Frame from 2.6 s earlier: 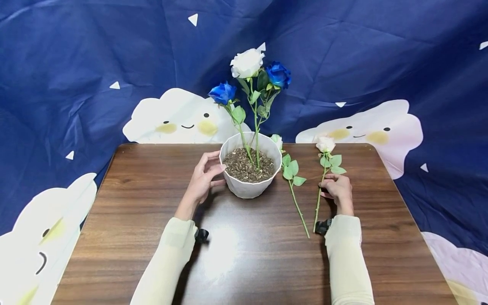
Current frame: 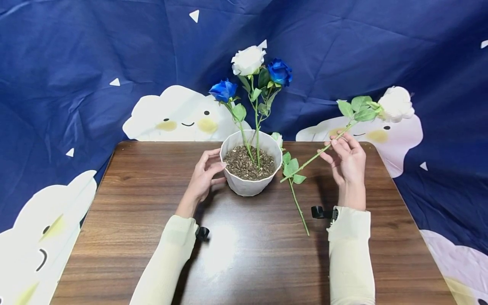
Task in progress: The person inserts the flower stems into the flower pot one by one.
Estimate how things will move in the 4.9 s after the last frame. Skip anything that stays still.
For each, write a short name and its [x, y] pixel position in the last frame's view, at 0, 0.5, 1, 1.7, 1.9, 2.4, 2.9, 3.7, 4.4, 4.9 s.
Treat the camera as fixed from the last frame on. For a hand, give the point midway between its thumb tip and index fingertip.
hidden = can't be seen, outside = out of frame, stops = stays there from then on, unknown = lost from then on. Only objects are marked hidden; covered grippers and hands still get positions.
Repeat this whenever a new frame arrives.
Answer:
pale pink rose: [347, 130] [348, 115] [325, 106] [291, 107] [283, 107] [266, 105] [255, 106] [250, 109] [250, 111] [247, 116]
right hand: [340, 137] [340, 122] [316, 117] [285, 117] [279, 118] [265, 119] [256, 123] [251, 128] [252, 131] [249, 132]

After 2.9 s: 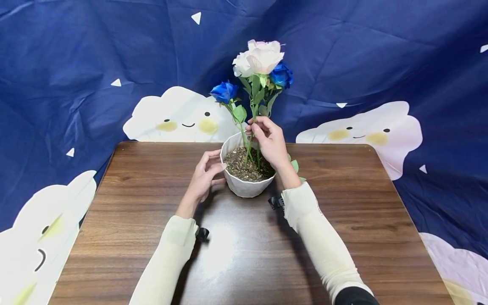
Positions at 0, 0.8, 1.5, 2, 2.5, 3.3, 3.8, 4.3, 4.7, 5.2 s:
pale pink rose: [255, 108] [251, 110] [251, 113] stops
right hand: [257, 124] [252, 129] [253, 132] [250, 134] [251, 130] [301, 131] [308, 155] [302, 174] [298, 182] [296, 190]

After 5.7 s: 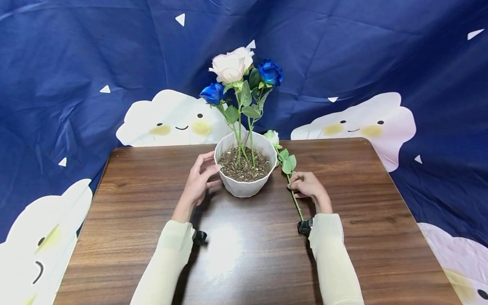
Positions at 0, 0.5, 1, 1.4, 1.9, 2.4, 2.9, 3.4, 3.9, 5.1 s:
pale green rose: [287, 171] [291, 166] [300, 155] [304, 150] [316, 137] [323, 121] [326, 105] [315, 93] [296, 98] [259, 111]
right hand: [295, 186] [298, 180] [303, 172] [304, 166] [310, 157] [312, 140] [314, 126] [303, 116] [288, 123] [259, 137]

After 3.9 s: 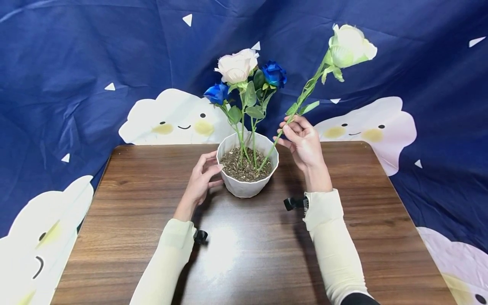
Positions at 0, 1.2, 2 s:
pale green rose: [302, 99] [265, 112] [259, 117]
right hand: [292, 124] [262, 138] [258, 143]

